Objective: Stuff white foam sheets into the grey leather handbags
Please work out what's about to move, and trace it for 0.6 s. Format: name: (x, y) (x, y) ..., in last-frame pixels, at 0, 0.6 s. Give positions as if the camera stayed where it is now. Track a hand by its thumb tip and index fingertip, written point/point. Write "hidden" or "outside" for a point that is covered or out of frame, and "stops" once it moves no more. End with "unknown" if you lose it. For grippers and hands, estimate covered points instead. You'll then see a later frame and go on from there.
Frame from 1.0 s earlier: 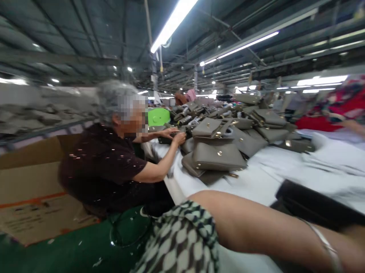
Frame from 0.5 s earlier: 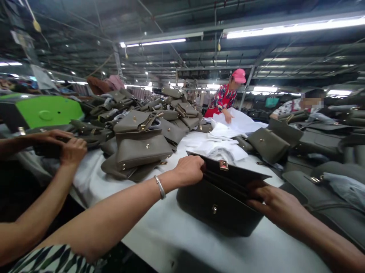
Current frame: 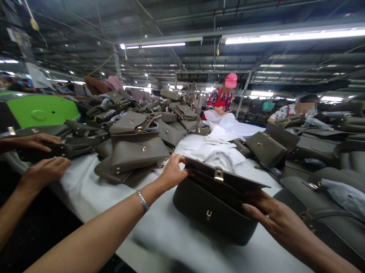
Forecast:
left hand: (189, 172)/(187, 163) (193, 173)/(195, 169)
right hand: (246, 204)/(242, 205) (246, 204)/(263, 186)

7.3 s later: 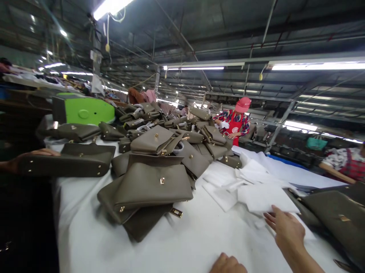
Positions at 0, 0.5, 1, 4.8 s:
grey leather handbag: (153, 184) (153, 184) (157, 193) outside
white foam sheet: (294, 226) (298, 271) outside outside

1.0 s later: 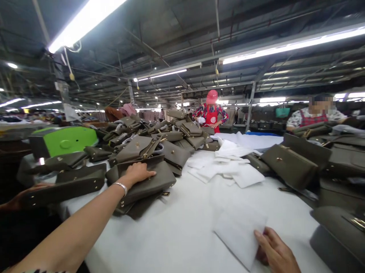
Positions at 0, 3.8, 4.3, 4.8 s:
grey leather handbag: (147, 182) (206, 234) stops
white foam sheet: (240, 231) (273, 213) outside outside
right hand: (255, 231)/(259, 240) (289, 226)/(281, 215) outside unknown

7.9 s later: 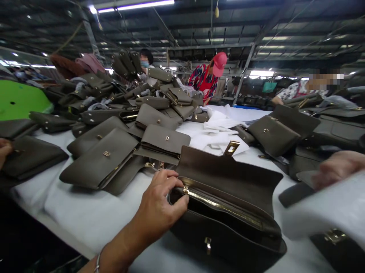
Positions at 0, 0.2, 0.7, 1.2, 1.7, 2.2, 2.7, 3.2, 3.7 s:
grey leather handbag: (225, 220) (220, 221) (212, 223) (210, 219) (220, 222) (226, 228) (229, 235) (221, 225) (219, 227)
white foam sheet: hidden (340, 272) (231, 242) (310, 201) (258, 188) (227, 180) (228, 209) hidden hidden
left hand: (184, 195)/(183, 190) (188, 195)/(190, 191) (188, 191)/(188, 189) (183, 194)/(185, 190) (188, 195)/(196, 198) (192, 219)/(204, 219) (188, 227)/(209, 219) (187, 231)/(199, 229) (192, 221)/(198, 218)

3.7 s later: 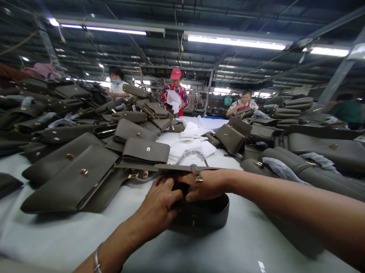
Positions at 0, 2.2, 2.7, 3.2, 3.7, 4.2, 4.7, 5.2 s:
left hand: (176, 207)/(181, 202) (167, 201)/(167, 191) (165, 197)/(164, 193) (171, 188)/(166, 191) (203, 190)/(204, 191) (213, 190)/(212, 190) (214, 188)/(216, 191) (204, 185)/(204, 188)

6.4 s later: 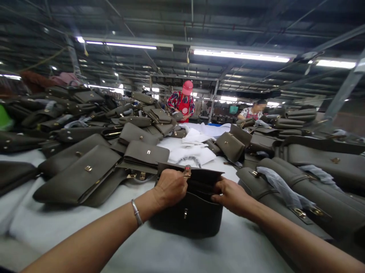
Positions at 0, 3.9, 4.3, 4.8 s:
grey leather handbag: (187, 205) (235, 165) stops
left hand: (184, 179)/(185, 178) (161, 199)/(161, 199) (145, 173)/(148, 172) (124, 161)/(130, 159)

